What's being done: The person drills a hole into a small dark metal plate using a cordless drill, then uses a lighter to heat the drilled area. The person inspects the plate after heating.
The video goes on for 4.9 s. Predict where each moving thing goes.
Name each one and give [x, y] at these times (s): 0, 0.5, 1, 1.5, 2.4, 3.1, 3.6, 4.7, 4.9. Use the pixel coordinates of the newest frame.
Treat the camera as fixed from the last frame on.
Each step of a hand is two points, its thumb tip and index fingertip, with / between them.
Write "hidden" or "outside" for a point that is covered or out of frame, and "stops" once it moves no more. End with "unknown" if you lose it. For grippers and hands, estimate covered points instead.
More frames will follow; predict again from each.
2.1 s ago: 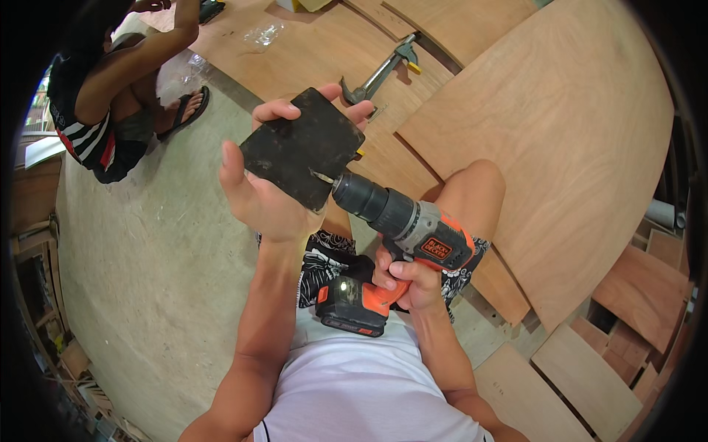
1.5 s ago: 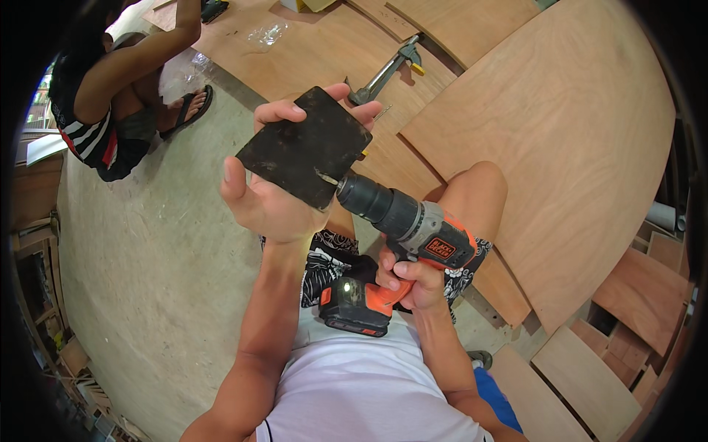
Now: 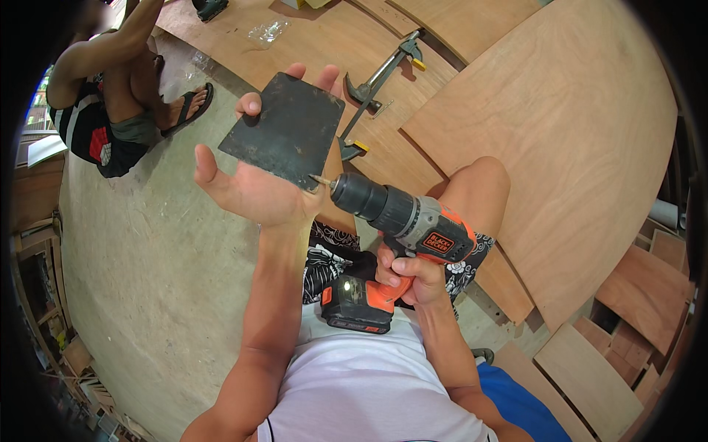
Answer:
orange and black cordless drill: [416, 223] [412, 223] [418, 216] [424, 221] [452, 238] [429, 222] [424, 210] [421, 212] [416, 216]
small dark metal plate: [285, 130] [286, 125] [284, 126] [283, 113] [288, 137] [320, 132] [308, 140] [291, 138] [292, 134]
left hand: [191, 151]/[252, 104] [188, 150]/[252, 103] [183, 148]/[251, 104] [198, 100]/[254, 95] [211, 124]/[259, 92] [262, 105]/[309, 71] [236, 117]/[280, 73] [194, 148]/[256, 80] [190, 135]/[254, 75]
right hand: [396, 264]/[383, 232] [395, 265]/[378, 231] [402, 260]/[384, 224] [413, 271]/[388, 234] [435, 283]/[408, 260] [416, 270]/[394, 222] [410, 258]/[389, 216] [407, 259]/[387, 221] [405, 264]/[382, 225]

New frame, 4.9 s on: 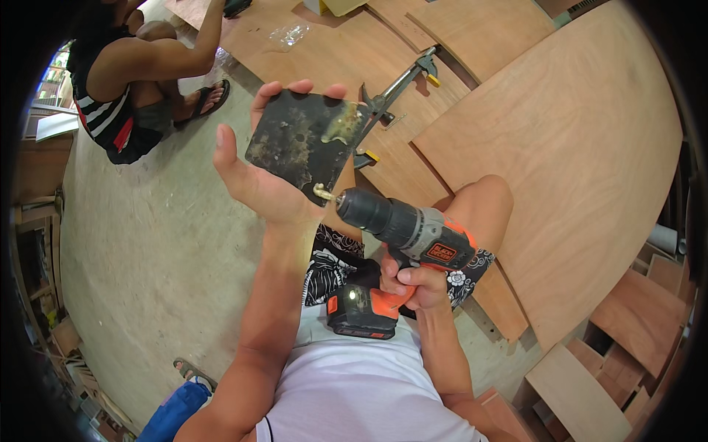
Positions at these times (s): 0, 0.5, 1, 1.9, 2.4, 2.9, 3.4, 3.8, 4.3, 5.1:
orange and black cordless drill: [418, 231] [419, 229] [421, 227] [406, 238] [421, 232] [427, 226] [433, 225] [426, 225] [423, 228] [420, 227]
small dark metal plate: [309, 143] [313, 148] [313, 161] [297, 153] [301, 175] [302, 181] [298, 197] [296, 165] [312, 154] [308, 168]
left hand: [211, 133]/[277, 82] [216, 127]/[289, 87] [221, 133]/[295, 98] [206, 144]/[270, 109] [218, 155]/[286, 114] [260, 149]/[287, 118] [274, 200]/[291, 139] [273, 159]/[275, 142] [275, 147]/[287, 133] [257, 139]/[285, 132]
right hand: [404, 277]/[385, 238] [403, 274]/[386, 241] [403, 271]/[386, 235] [393, 283]/[375, 247] [402, 274]/[386, 238] [408, 269]/[394, 232] [423, 269]/[399, 230] [415, 269]/[391, 233] [414, 270]/[391, 237] [406, 271]/[387, 240]

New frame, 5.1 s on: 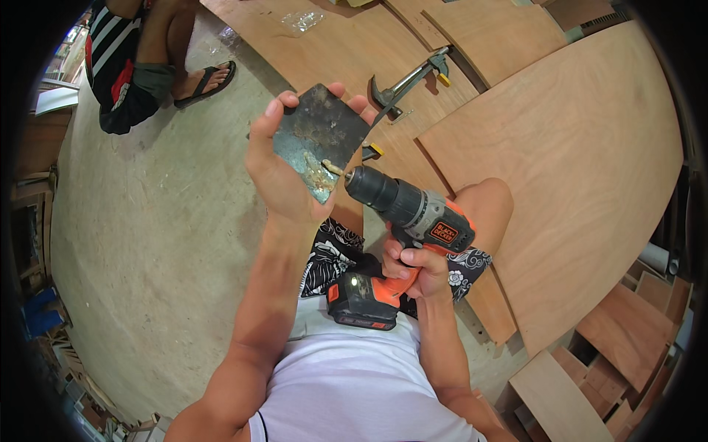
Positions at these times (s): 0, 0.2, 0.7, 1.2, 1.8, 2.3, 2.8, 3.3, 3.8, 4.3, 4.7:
orange and black cordless drill: [423, 213] [420, 216] [419, 218] [419, 220] [411, 219] [413, 215] [415, 217] [405, 222] [409, 218] [404, 217] [419, 212]
small dark metal plate: [320, 140] [317, 139] [312, 139] [308, 141] [295, 136] [302, 132] [318, 140] [321, 136] [299, 130] [293, 125] [295, 148]
left hand: [268, 105]/[300, 100] [259, 107]/[293, 99] [246, 116]/[286, 104] [224, 123]/[285, 105] [230, 152]/[267, 106] [223, 174]/[280, 103] [227, 186]/[299, 101] [217, 199]/[305, 102] [179, 172]/[271, 85] [175, 169]/[266, 82] [181, 175]/[287, 82]
right hand: [407, 257]/[387, 225] [402, 260]/[386, 230] [400, 264]/[384, 233] [401, 265]/[381, 232] [397, 264]/[378, 230] [399, 260]/[381, 228] [400, 261]/[379, 229] [393, 268]/[377, 232] [394, 264]/[377, 231] [394, 265]/[372, 229] [404, 259]/[387, 224]

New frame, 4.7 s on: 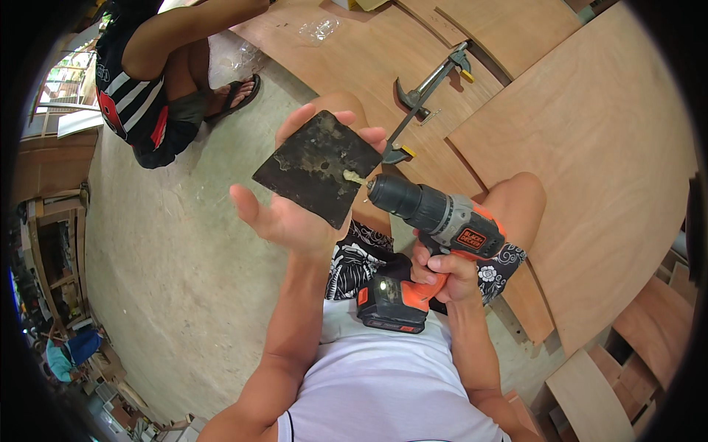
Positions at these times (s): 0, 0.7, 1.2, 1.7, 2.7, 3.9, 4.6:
orange and black cordless drill: [448, 218] [444, 219] [440, 222] [434, 223] [451, 217] [435, 199] [452, 234]
left hand: [217, 199]/[305, 107] [224, 197]/[306, 112] [280, 138]/[329, 103] [267, 143]/[322, 104] [298, 156]/[325, 119] [311, 170]/[304, 145] [344, 226]/[340, 214]
right hand: [434, 265]/[418, 230] [429, 265]/[414, 233] [425, 266]/[409, 232] [420, 267]/[404, 231] [438, 263]/[418, 224] [431, 239]/[407, 213] [447, 282]/[421, 244]

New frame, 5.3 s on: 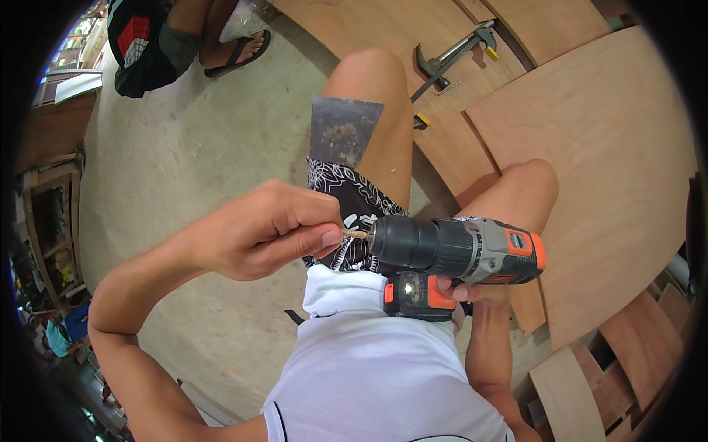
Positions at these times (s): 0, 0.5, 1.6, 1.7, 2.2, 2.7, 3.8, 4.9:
orange and black cordless drill: [470, 252] [496, 235] [472, 188] [474, 185] [476, 193] [477, 201] [459, 198] [448, 207]
small dark metal plate: [343, 130] [343, 130] [335, 121] [340, 111] [337, 110] [342, 119] [336, 113] [346, 147]
left hand: [338, 234]/[313, 247] [164, 91]/[182, 84] [277, 102]/[331, 77] [265, 95]/[340, 60] [255, 105]/[307, 50] [274, 103]/[330, 65] [275, 96]/[327, 63] [362, 110]/[338, 133]
right hand: [454, 296]/[446, 246] [477, 279]/[454, 232] [461, 232]/[436, 191] [461, 233]/[438, 191] [453, 238]/[434, 195] [450, 243]/[439, 200] [435, 242]/[421, 201] [431, 252]/[416, 211]

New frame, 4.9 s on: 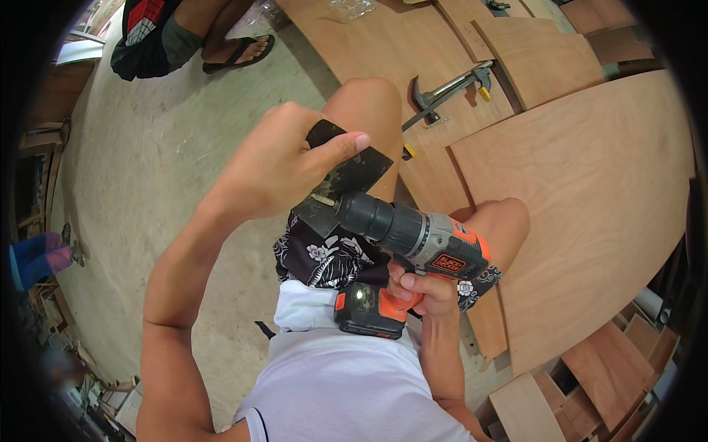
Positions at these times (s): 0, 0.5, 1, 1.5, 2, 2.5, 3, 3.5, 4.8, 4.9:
orange and black cordless drill: [426, 240] [416, 241] [414, 242] [414, 241] [417, 242] [409, 245] [420, 240] [416, 240] [448, 212] [444, 197]
small dark metal plate: [341, 175] [329, 174] [321, 186] [315, 191] [311, 205] [317, 195] [311, 204] [316, 198] [307, 156] [312, 152]
left hand: [362, 142]/[334, 159] [351, 136]/[323, 157] [348, 150]/[316, 172] [339, 153]/[309, 177] [334, 165]/[306, 189] [341, 155]/[319, 177] [338, 162]/[321, 184] [341, 156]/[328, 181] [293, 144]/[287, 129] [302, 129]/[289, 116]
right hand: [406, 280]/[395, 241] [401, 283]/[390, 247] [400, 282]/[387, 246] [399, 283]/[386, 249] [399, 282]/[388, 251] [395, 284]/[385, 255] [402, 280]/[390, 247] [401, 280]/[390, 252] [423, 237]/[402, 200] [410, 226]/[391, 188]

